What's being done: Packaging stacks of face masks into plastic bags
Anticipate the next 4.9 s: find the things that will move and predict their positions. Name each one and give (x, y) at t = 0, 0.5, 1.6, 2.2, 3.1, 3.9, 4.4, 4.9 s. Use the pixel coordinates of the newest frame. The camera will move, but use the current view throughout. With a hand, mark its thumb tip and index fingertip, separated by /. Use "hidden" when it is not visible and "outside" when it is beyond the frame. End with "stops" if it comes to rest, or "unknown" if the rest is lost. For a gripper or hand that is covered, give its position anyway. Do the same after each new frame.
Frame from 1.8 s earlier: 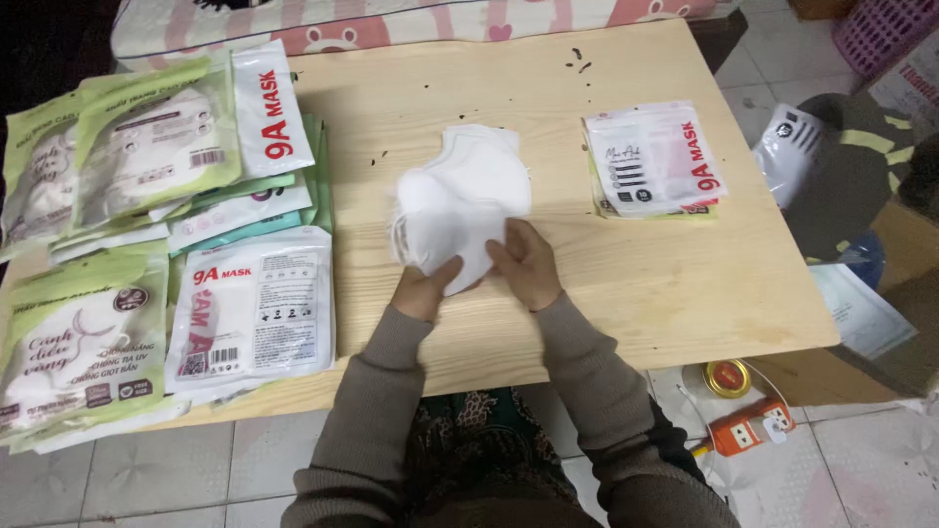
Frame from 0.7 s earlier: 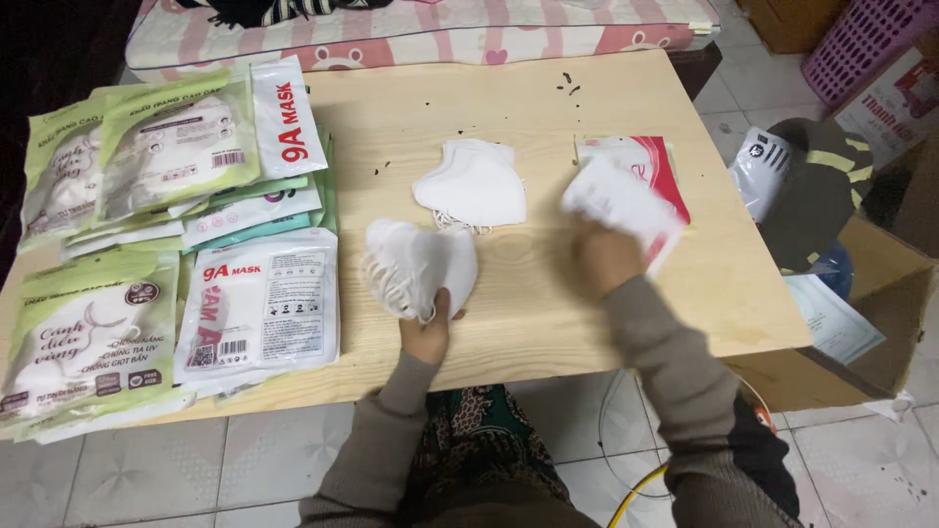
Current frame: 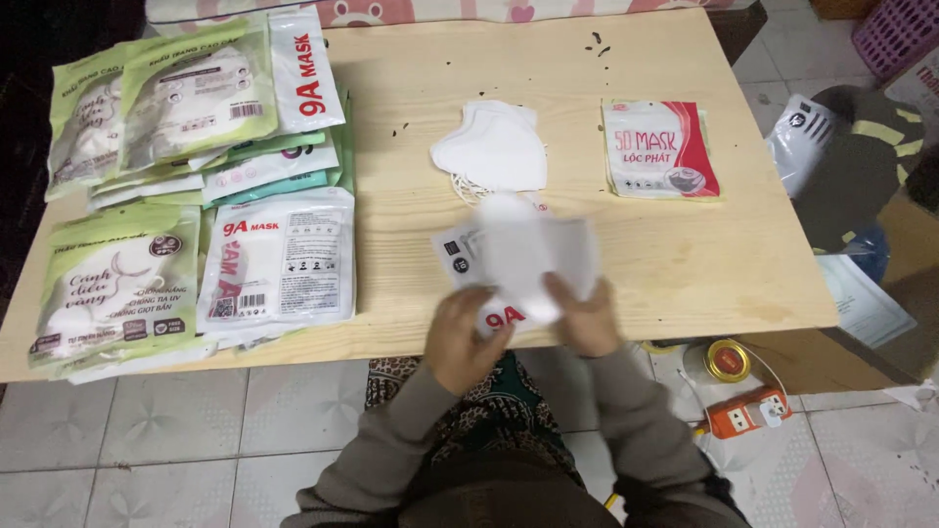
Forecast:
stack of white face masks: (531, 261) (636, 260) (561, 364) (509, 370) (523, 312) (508, 304) (502, 328) (497, 322)
white 9A MASK plastic bag: (491, 276) (470, 268) (430, 265) (481, 280) (468, 265) (460, 280) (494, 329) (496, 321)
left hand: (517, 321)/(501, 291) (431, 326)/(442, 312) (466, 285)/(471, 275) (489, 316)/(494, 300) (473, 296)/(470, 268) (500, 302)/(503, 277) (526, 308)/(494, 250) (458, 292)/(457, 287)
right hand: (537, 266)/(560, 261) (641, 271)/(658, 245) (583, 348)/(551, 316) (522, 360)/(485, 315) (555, 314)/(549, 284) (520, 328)/(517, 320) (527, 347)/(519, 334) (544, 312)/(550, 250)

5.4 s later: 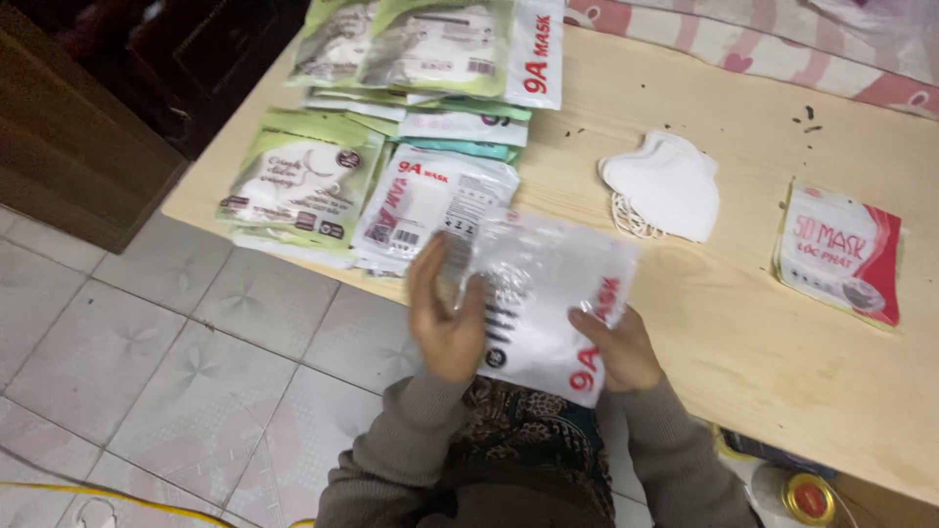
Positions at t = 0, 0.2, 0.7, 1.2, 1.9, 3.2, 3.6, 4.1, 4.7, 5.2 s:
stack of white face masks: (547, 301) (460, 250) (425, 204) stops
white 9A MASK plastic bag: (546, 304) (457, 247) (421, 204) stops
stack of white face masks: hidden hidden hidden hidden (661, 178) (624, 253) (611, 253) (617, 250) stops
white face mask: hidden hidden hidden hidden hidden (656, 181) (700, 191) (622, 244) hidden hidden
white face mask: hidden hidden hidden hidden hidden hidden hidden (662, 175) (662, 175) (683, 181)
left hand: (474, 272)/(448, 241) (440, 323)/(413, 305) (479, 319)/(467, 299) (611, 235)/(616, 223) (601, 195)/(605, 183) (614, 219)/(621, 222) (600, 220)/(607, 222) (592, 209)/(606, 214) (601, 211)/(614, 217) (600, 211)/(611, 219)
right hand: (573, 313)/(580, 297) (482, 243)/(490, 237) (499, 218)/(530, 183) (681, 212)/(724, 197) (699, 206)/(717, 198) (698, 212)/(705, 207) (773, 200)/(770, 194) (667, 223)/(664, 216) (690, 211)/(689, 209) (733, 207)/(746, 204)

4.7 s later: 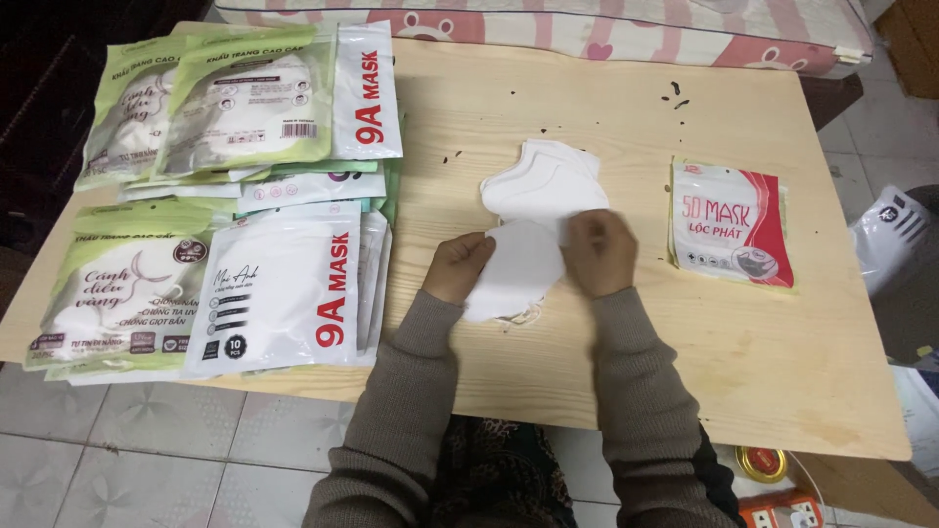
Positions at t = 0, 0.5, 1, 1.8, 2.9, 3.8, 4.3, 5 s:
white face mask: (543, 188) (561, 194) (531, 266) hidden hidden hidden hidden hidden
white face mask: hidden hidden (540, 183) (540, 183) (580, 207) (516, 267) hidden hidden
white face mask: hidden hidden hidden hidden hidden (537, 181) (575, 191) (525, 257)
left hand: (488, 241)/(502, 244) (487, 242)/(500, 248) (487, 240)/(500, 243) (504, 253)/(512, 253) (493, 244)/(502, 246) (493, 233)/(500, 236) (497, 245)/(500, 253) (481, 235)/(490, 236)
right hand: (576, 220)/(576, 218) (615, 209)/(624, 205) (572, 247)/(567, 223) (569, 217)/(603, 193) (621, 208)/(633, 184) (561, 212)/(590, 188) (635, 195)/(642, 188) (576, 234)/(577, 220)

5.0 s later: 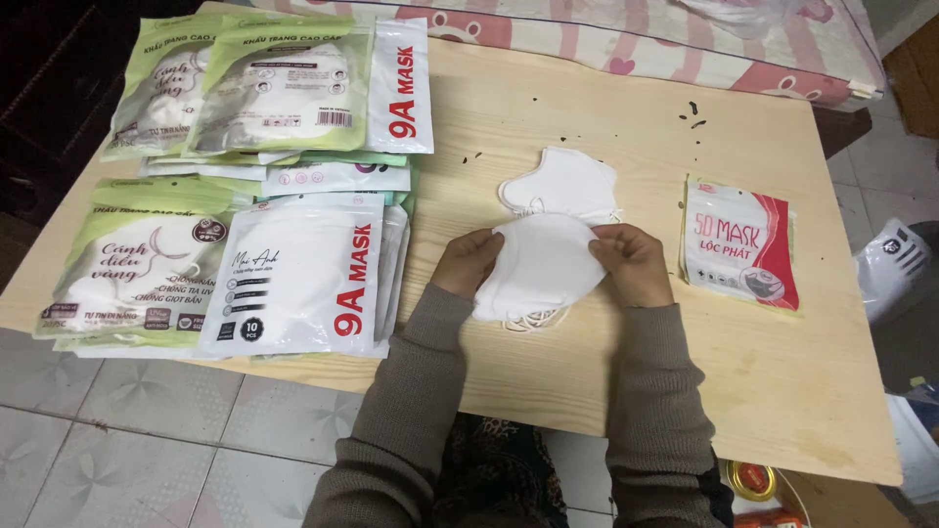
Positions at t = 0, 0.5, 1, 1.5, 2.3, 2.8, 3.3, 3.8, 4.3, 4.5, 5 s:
white face mask: (560, 185) (560, 185) (560, 185) (560, 185) (567, 255) (538, 270) hidden hidden hidden hidden hidden
white face mask: hidden hidden hidden hidden hidden (563, 186) (561, 186) (578, 179) (613, 208) (637, 216) (617, 227)
left hand: (498, 239)/(507, 241) (501, 235)/(509, 234) (506, 241)/(514, 240) (522, 248)/(526, 249) (517, 234)/(523, 239) (519, 241)/(523, 240) (522, 249)/(524, 249) (523, 246)/(523, 251) (506, 242)/(498, 252) (490, 238)/(486, 243) (489, 238)/(491, 237)
right hand: (593, 245)/(595, 232) (615, 229)/(619, 220) (581, 244)/(584, 235) (589, 204)/(626, 186) (623, 239)/(634, 218) (581, 271)/(586, 248) (583, 200)/(617, 186) (622, 186)/(630, 177) (657, 222)/(672, 214) (680, 232)/(697, 229) (657, 235)/(666, 226)

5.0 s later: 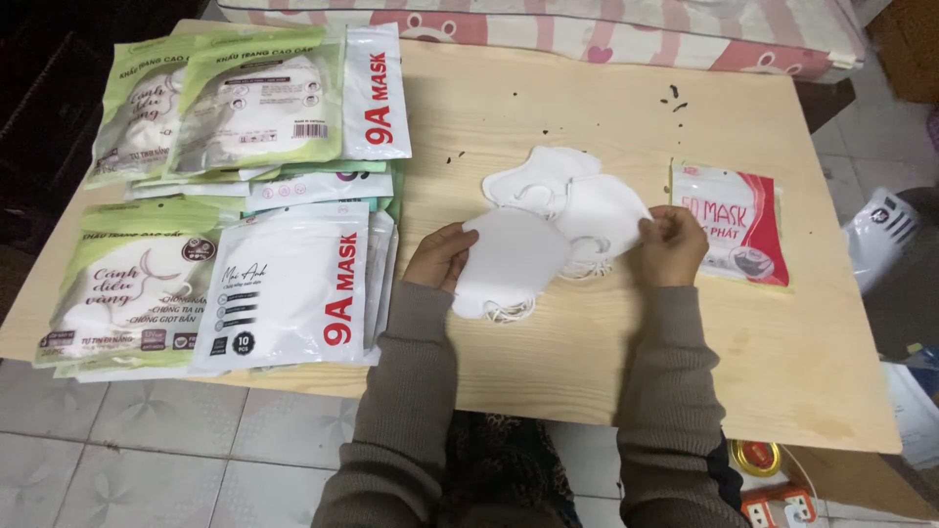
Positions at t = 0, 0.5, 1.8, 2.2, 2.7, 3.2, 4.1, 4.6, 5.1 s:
white face mask: (602, 217) (594, 210) (516, 266) hidden hidden hidden hidden hidden hidden
white face mask: hidden hidden (591, 212) (591, 212) (627, 200) (516, 260) hidden hidden hidden
white face mask: hidden hidden hidden hidden hidden (586, 212) (586, 212) (617, 206) (513, 272)
left hand: (474, 236)/(476, 235) (484, 240)/(481, 239) (491, 241)/(494, 238) (487, 247)/(488, 244) (490, 241)/(492, 236) (487, 237)/(491, 236) (484, 244)/(485, 245) (482, 239)/(484, 237) (493, 240)/(493, 239)
right hand: (643, 221)/(651, 212) (645, 218)/(648, 202) (562, 244)/(563, 239) (599, 228)/(642, 195) (676, 204)/(685, 203) (558, 236)/(560, 234) (587, 232)/(630, 194) (658, 204)/(662, 205) (531, 245)/(537, 245)

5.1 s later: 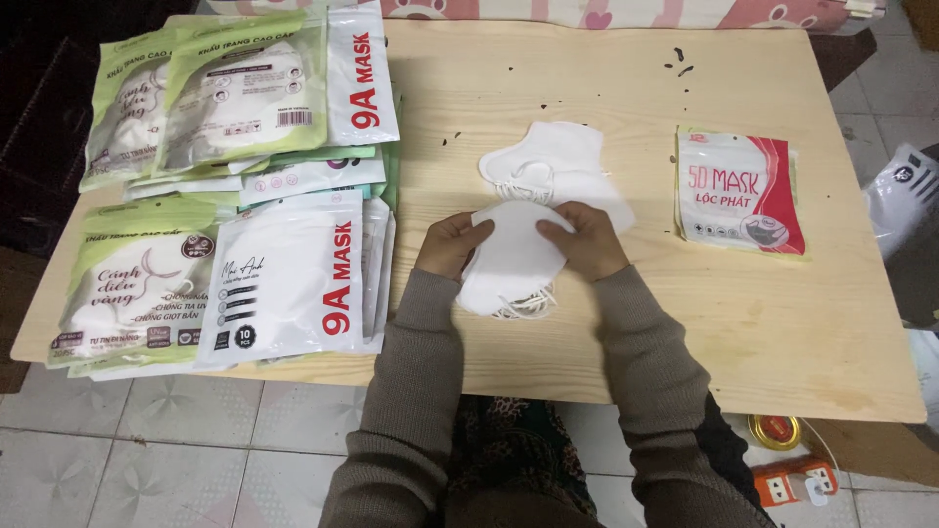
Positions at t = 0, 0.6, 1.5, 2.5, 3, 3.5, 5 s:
stack of white face masks: (514, 260) (514, 257) (510, 257) (518, 257) (503, 235) (517, 207) (533, 214)
white face mask: (594, 198) (582, 199) (514, 242) hidden hidden hidden hidden
white face mask: (543, 154) (543, 154) (543, 154) (555, 180) (509, 224) hidden hidden
left hand: (495, 220)/(495, 219) (488, 219)/(490, 213) (493, 218)/(496, 214) (492, 219)/(496, 213) (485, 210)/(478, 191) (467, 199)/(484, 205) (488, 202)/(502, 199)
right hand: (534, 224)/(541, 223) (598, 205)/(613, 196) (545, 209)/(549, 201) (599, 187)/(612, 178) (543, 216)/(546, 183) (536, 245)/(554, 222) (534, 251)/(561, 213)

